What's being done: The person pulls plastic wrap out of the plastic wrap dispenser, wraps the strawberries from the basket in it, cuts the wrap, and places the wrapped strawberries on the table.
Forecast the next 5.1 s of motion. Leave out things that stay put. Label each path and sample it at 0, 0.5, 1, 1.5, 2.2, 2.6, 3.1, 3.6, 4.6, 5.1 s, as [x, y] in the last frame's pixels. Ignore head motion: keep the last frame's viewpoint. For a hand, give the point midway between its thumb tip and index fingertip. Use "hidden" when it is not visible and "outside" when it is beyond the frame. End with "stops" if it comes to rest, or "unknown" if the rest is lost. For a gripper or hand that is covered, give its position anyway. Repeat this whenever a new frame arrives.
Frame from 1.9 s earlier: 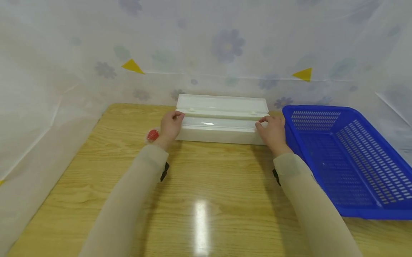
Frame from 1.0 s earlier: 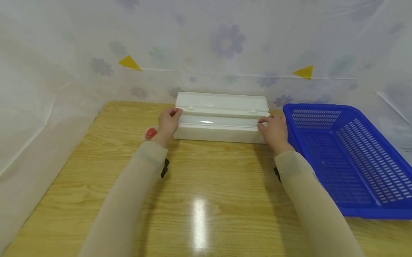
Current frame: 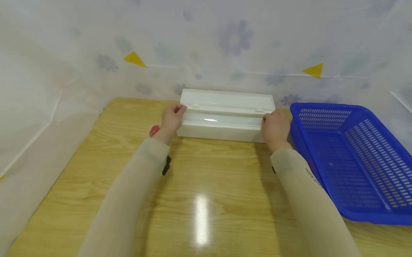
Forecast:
clear plastic wrap sheet: [223, 118] [226, 117] [226, 117] [226, 117] [227, 119] [228, 122] [228, 126] [228, 131] [228, 143] [229, 149]
left hand: [187, 107] [187, 107] [186, 106] [183, 105] [180, 109] [180, 112] [177, 124] [174, 133] [169, 156] [171, 170]
right hand: [266, 120] [274, 118] [275, 114] [279, 112] [284, 120] [287, 124] [290, 137] [293, 146] [301, 168] [296, 185]

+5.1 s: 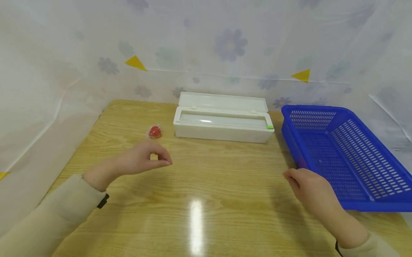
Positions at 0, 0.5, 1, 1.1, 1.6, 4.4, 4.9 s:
clear plastic wrap sheet: [226, 146] [224, 152] stops
left hand: [172, 166] [185, 172] [186, 176] [186, 176] [177, 183] [180, 176] [179, 176]
right hand: [288, 178] [278, 189] [272, 193] stops

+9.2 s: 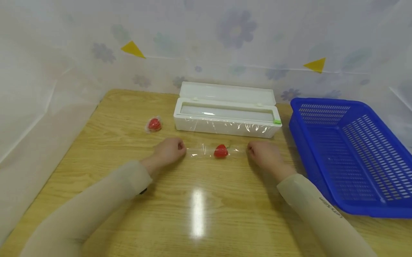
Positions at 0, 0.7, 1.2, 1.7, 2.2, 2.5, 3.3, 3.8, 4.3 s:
left hand: [185, 151] [187, 151] [185, 150] [184, 148] [184, 148] [182, 142] [217, 155] [223, 152] [223, 152]
right hand: [252, 151] [227, 158] [223, 154] [224, 152] [225, 150] [225, 150] [225, 149] [226, 147] [225, 146]

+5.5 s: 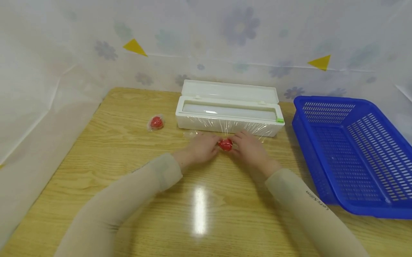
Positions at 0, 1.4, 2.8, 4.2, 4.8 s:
red strawberry with stem: [225, 144] [225, 137] [225, 131] [228, 132] [227, 134]
left hand: [224, 145] [221, 134] [224, 130] [223, 132] [221, 134]
right hand: [230, 145] [243, 136] [230, 129] [251, 134] [249, 134]

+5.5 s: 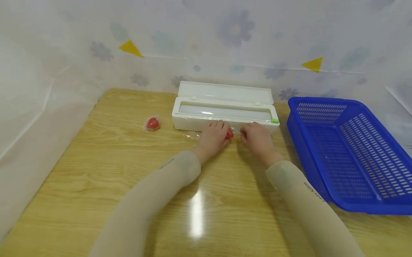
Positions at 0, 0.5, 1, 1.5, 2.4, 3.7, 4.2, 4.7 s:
clear plastic wrap sheet: [230, 131] [231, 130] [231, 130] [228, 127] [225, 126] [222, 130] stops
left hand: [230, 133] [227, 134] [227, 133] [229, 133] [241, 139] [252, 139] stops
right hand: [245, 133] [275, 119] [280, 122] [279, 121] stops

